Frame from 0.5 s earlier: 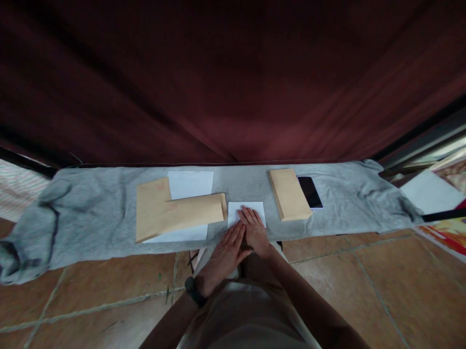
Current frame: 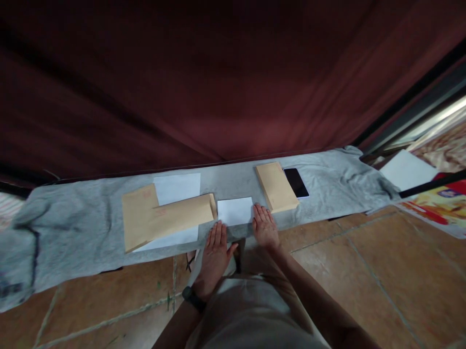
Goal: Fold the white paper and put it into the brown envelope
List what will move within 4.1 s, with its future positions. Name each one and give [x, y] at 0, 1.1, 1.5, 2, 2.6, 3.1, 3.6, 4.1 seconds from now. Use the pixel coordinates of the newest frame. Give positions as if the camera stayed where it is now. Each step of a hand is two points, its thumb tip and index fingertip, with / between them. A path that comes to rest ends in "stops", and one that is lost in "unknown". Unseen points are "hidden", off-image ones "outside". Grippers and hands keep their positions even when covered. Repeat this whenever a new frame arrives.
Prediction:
folded white paper: [235, 211] [242, 211] [241, 210] [240, 213] [244, 201] [244, 211] [245, 210] [243, 207]
left hand: [235, 244]/[226, 225] [241, 222]/[237, 208] [240, 220]/[230, 207] [232, 222]/[227, 211] [247, 218]/[239, 207] [234, 221]/[224, 209] [230, 216]/[228, 200] [245, 229]/[246, 215]
right hand: [256, 220]/[253, 207] [250, 214]/[249, 203] [246, 216]/[249, 202] [246, 215]/[249, 202] [251, 213]/[247, 200] [255, 215]/[256, 210] [250, 221]/[247, 209] [248, 218]/[246, 207]

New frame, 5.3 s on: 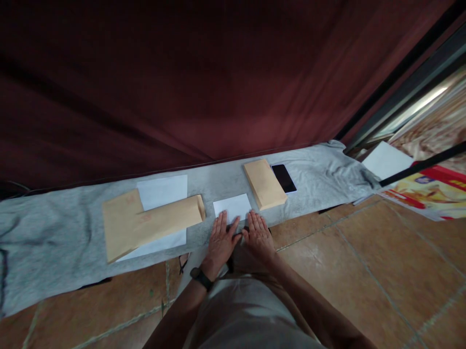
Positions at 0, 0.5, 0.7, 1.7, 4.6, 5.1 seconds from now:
brown envelope: [170, 217] [170, 217] [170, 217] [170, 217] [242, 262] [233, 267]
left hand: [237, 234]/[239, 218] [242, 237]/[238, 220] [241, 231]/[239, 214] [222, 222]/[209, 211] [234, 279]/[259, 259] [223, 280]/[246, 259]
right hand: [245, 230]/[247, 215] [250, 213]/[250, 214] [246, 213]/[248, 219] [247, 218]/[249, 216] unknown

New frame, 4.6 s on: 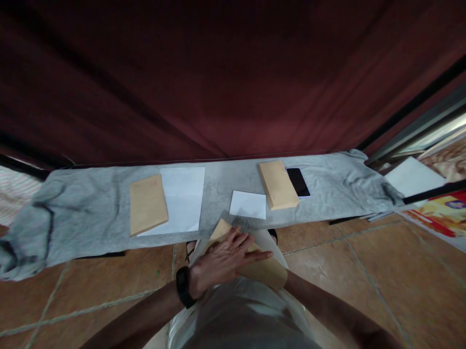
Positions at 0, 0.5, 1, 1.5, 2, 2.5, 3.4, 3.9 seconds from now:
brown envelope: [248, 256] [239, 260] [220, 235] [200, 217] [196, 216] [195, 214] [196, 210] [196, 210]
left hand: [241, 269]/[268, 254] [230, 268]/[255, 252] [216, 245]/[233, 219] [203, 228]/[206, 200] [199, 228]/[201, 201] [196, 228]/[199, 200] [205, 224]/[200, 197] [207, 221]/[202, 197]

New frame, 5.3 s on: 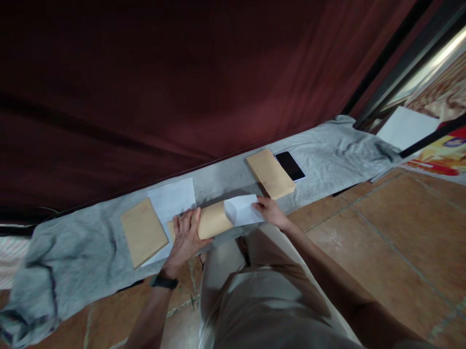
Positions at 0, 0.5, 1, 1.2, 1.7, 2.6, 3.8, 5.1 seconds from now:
brown envelope: [202, 224] [206, 222] [212, 223] [215, 225] [216, 223] [215, 220] [234, 193] [231, 193]
left hand: [210, 236]/[199, 209] [216, 237]/[206, 209] [220, 237]/[214, 209] [223, 237]/[218, 210] [226, 236]/[219, 210] [224, 229]/[222, 206] [231, 220]/[217, 204] [236, 224]/[237, 212]
right hand: [254, 205]/[252, 209] [248, 207]/[246, 211] [250, 207]/[248, 210] [244, 211]/[241, 218] [239, 215]/[241, 225] [242, 212]/[247, 206] [242, 210]/[243, 212] [250, 218]/[243, 211]

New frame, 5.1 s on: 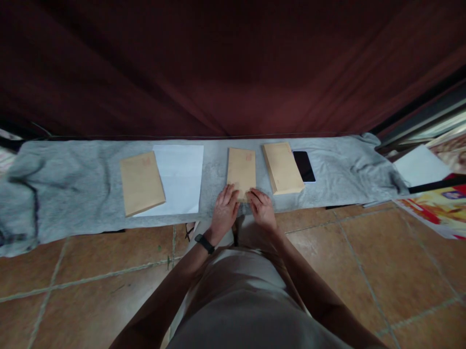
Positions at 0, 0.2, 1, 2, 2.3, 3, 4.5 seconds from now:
left hand: [237, 205]/[241, 194] [238, 205]/[241, 195] [245, 197]/[246, 182] [231, 200]/[233, 199] [231, 199]/[232, 199] [231, 197]/[233, 197] [238, 216]/[243, 201]
right hand: [252, 204]/[246, 195] [248, 198]/[243, 190] [250, 207]/[243, 197] [250, 203]/[246, 200] [251, 200]/[249, 200] [251, 197]/[250, 197] [243, 213]/[244, 198]

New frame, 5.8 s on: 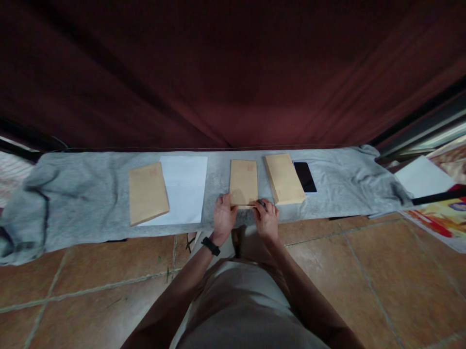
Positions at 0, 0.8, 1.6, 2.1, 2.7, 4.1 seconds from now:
brown envelope: [243, 183] [237, 177] [238, 177] [238, 177] [238, 176] [239, 172]
left hand: [233, 207]/[232, 197] [232, 195]/[226, 197] [234, 211]/[239, 203] [233, 213]/[237, 202] [233, 212]/[237, 201] [237, 197]/[234, 199]
right hand: [255, 210]/[253, 203] [247, 206]/[242, 195] [239, 211]/[237, 200] [239, 211]/[237, 200] [249, 210]/[248, 198] [245, 202]/[245, 192]

